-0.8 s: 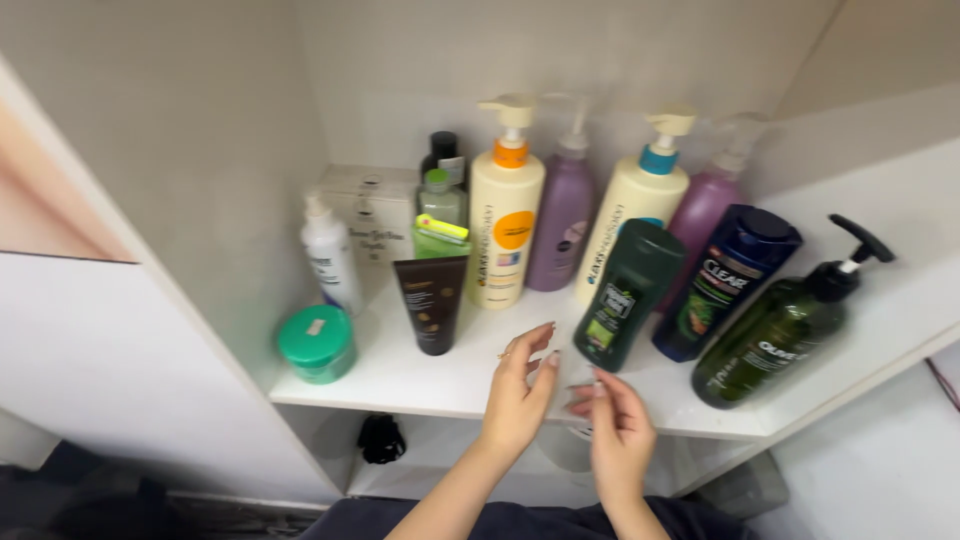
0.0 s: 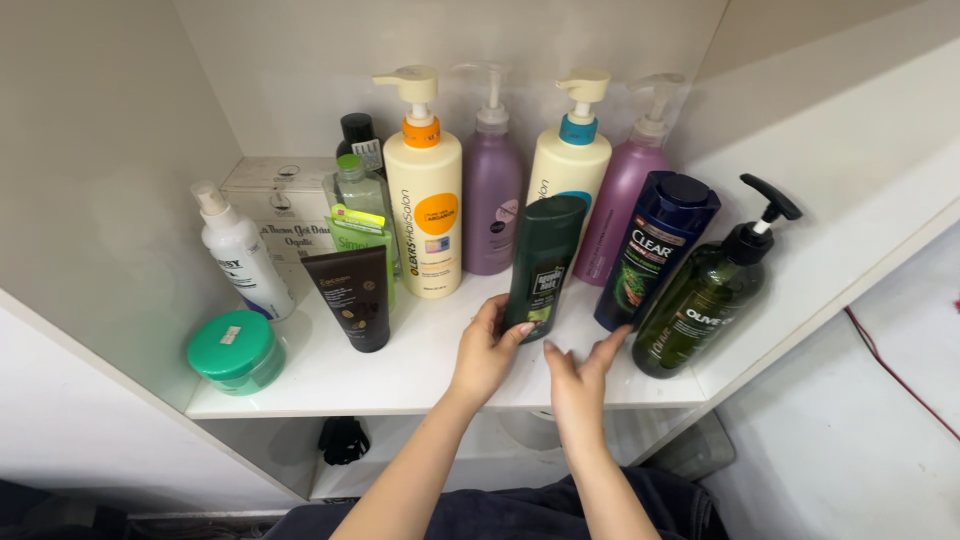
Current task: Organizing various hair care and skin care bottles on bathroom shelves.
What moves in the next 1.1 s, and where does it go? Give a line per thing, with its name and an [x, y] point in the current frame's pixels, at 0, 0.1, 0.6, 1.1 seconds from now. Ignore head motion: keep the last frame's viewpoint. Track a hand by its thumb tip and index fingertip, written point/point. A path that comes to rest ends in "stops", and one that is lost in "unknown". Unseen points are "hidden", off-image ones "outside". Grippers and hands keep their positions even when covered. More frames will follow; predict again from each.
dark green shampoo bottle: [542, 267] [538, 271] [538, 273] [497, 298]
navy blue Clear shampoo bottle: [653, 252] [649, 255] [606, 241] [565, 292]
left hand: [525, 332]/[515, 299] [531, 328]/[518, 301] [543, 341]/[516, 302] [499, 348]/[481, 317]
right hand: [551, 348]/[624, 330] [555, 330]/[638, 322] [555, 297]/[610, 273] [514, 353]/[563, 315]

